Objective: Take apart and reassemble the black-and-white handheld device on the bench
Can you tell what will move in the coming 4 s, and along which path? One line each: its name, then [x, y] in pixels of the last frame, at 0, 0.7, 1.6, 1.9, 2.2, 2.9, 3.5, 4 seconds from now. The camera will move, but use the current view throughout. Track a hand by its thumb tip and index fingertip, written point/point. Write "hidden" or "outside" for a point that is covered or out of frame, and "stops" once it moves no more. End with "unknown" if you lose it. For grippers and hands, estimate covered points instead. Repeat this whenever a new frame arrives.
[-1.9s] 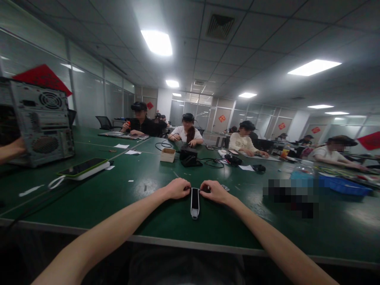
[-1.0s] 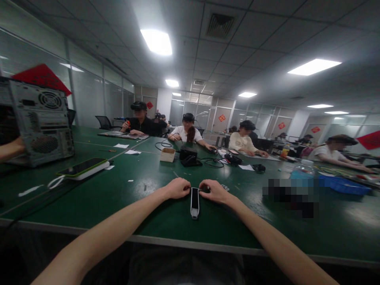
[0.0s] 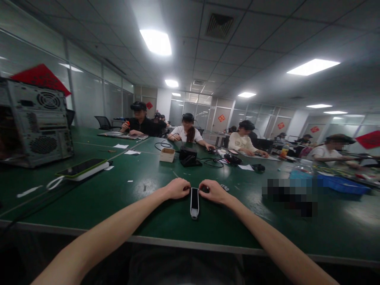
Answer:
right hand: [200, 192]/[200, 191] [203, 193]/[202, 190] [202, 192]/[202, 191] [201, 192]/[201, 191] [213, 175]/[216, 180] [249, 186]/[254, 187] [255, 186]/[259, 189] [257, 186]/[260, 190]

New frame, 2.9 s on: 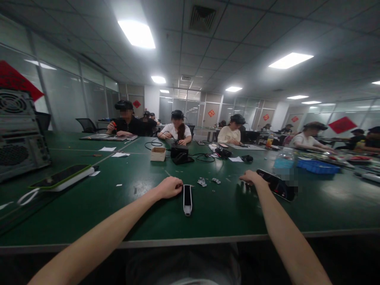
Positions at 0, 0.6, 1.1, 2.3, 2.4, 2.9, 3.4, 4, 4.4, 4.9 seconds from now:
right hand: [238, 178]/[243, 178] [244, 177]/[248, 180] [246, 177]/[249, 180] [242, 176]/[247, 177] unknown

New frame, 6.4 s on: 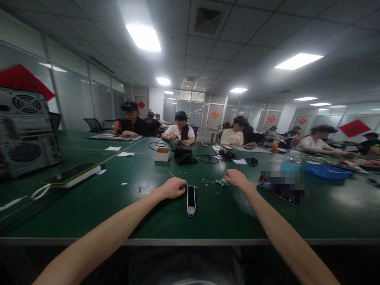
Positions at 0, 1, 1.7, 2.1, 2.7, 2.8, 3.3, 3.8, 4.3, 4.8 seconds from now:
left hand: [185, 189]/[187, 188] [185, 189]/[187, 189] [185, 189]/[187, 189] [185, 189]/[187, 189] [185, 190]/[187, 189] [185, 190]/[187, 189] [183, 187]/[186, 186] [192, 186]/[193, 181] [189, 183]/[190, 180] [185, 187]/[186, 185]
right hand: [227, 176]/[228, 178] [214, 181]/[213, 182] [214, 185]/[215, 188] [214, 183]/[212, 182] [215, 184]/[216, 185] [216, 184]/[216, 186] [213, 180]/[216, 181] [194, 182]/[194, 183] [196, 182]/[196, 183] [200, 189]/[199, 189]

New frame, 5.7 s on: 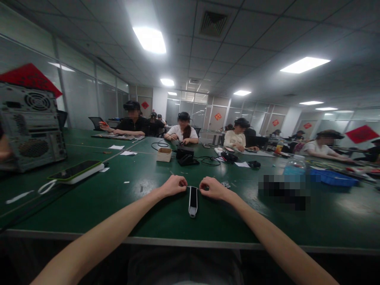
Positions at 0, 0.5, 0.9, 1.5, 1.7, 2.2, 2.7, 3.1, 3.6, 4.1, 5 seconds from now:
right hand: [200, 191]/[201, 191] [200, 191]/[200, 191] [205, 183]/[205, 184] [214, 186]/[212, 186] [214, 186]/[213, 187] [214, 183]/[215, 186] [214, 186]/[215, 188] [214, 186]/[214, 187] [214, 190]/[215, 191] [198, 183]/[196, 182] [195, 184]/[196, 182]

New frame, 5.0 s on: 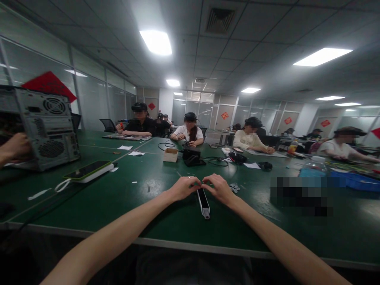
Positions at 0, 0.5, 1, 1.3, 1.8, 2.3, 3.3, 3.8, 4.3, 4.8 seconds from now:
left hand: [200, 187]/[201, 186] [191, 187]/[193, 186] [193, 189]/[195, 188] [195, 189]/[196, 188] [194, 189]/[196, 186] [194, 190]/[197, 186] [199, 189]/[201, 185] [193, 186]/[195, 185] stops
right hand: [202, 185]/[203, 183] [208, 186]/[205, 186] [206, 190]/[205, 190] [205, 190]/[205, 190] [221, 183]/[220, 184] [228, 197]/[227, 197] [201, 186]/[202, 184] [205, 186]/[206, 186] [208, 191]/[206, 190] [207, 190]/[205, 191]

